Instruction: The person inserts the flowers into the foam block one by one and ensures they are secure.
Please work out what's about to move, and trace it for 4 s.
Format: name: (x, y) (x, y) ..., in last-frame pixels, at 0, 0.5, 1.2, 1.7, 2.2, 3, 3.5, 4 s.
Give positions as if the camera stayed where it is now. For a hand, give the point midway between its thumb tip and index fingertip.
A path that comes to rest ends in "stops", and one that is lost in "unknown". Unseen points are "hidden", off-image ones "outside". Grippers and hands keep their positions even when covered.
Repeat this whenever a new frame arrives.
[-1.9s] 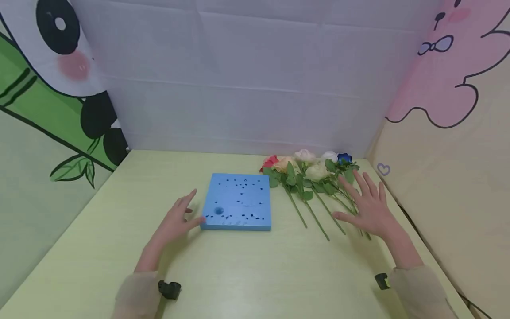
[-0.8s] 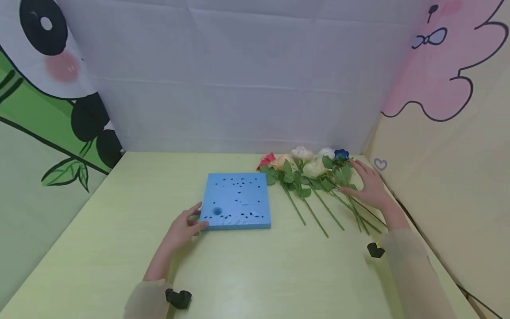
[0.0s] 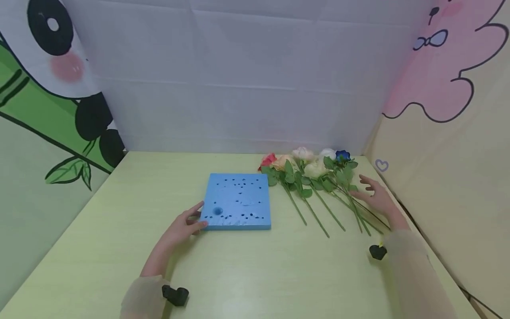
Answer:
blue rose: (347, 176) (347, 176) (344, 174) (342, 171) (343, 165) (339, 161) (329, 162) (319, 161)
white rose: (335, 174) (335, 174) (335, 174) (335, 174) (335, 174) (334, 164) (331, 163) (326, 163)
right hand: (347, 183) (343, 191) (342, 192) (345, 191) (345, 187) (344, 186) (338, 186) (333, 182)

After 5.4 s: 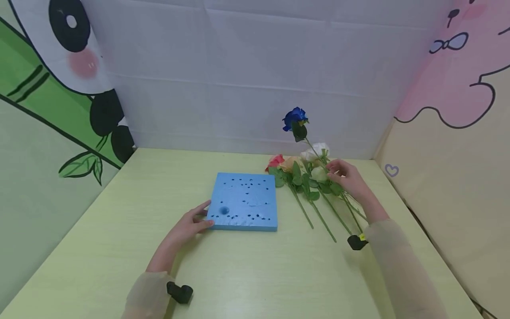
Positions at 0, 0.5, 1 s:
blue rose: (312, 148) (311, 133) (298, 133)
right hand: (319, 170) (308, 162) (286, 159)

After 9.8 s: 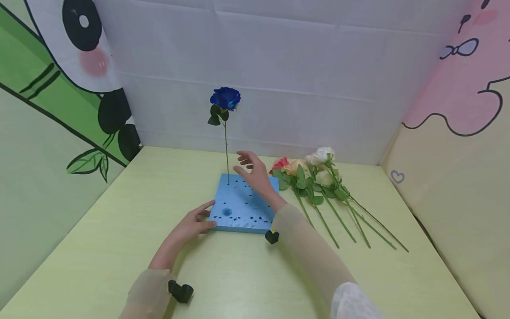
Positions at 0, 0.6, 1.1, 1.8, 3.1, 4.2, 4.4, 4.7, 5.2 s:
white rose: (335, 179) (335, 179) (335, 179) (335, 179) (335, 179) (333, 178) (334, 173) (332, 163) (321, 141)
right hand: (229, 159) (245, 160) (277, 165) (315, 178) (341, 196) (335, 195) (334, 189) (329, 177) (316, 160)

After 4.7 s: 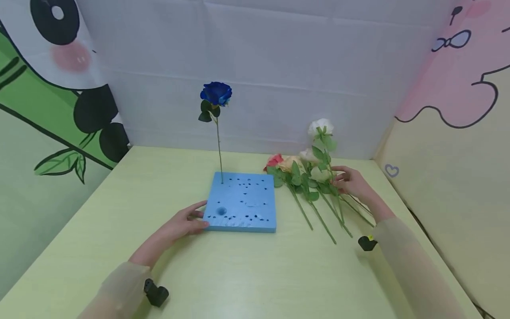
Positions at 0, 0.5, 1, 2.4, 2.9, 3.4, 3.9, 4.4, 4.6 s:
white rose: (328, 159) (317, 137) (300, 123) (258, 114) (249, 115) (248, 117) (244, 118) stops
right hand: (325, 174) (311, 156) (291, 148) (244, 140) (238, 141) (237, 146) (233, 151) (233, 153) (232, 156)

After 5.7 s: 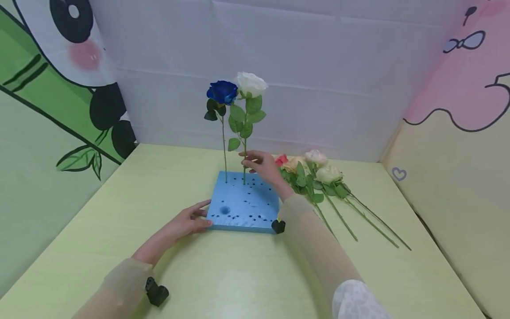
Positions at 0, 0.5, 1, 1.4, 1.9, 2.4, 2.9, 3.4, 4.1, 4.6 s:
right hand: (235, 158) (235, 159) (235, 160) (234, 160) (234, 161) (236, 162) (239, 170) (248, 175) (270, 186) (299, 194)

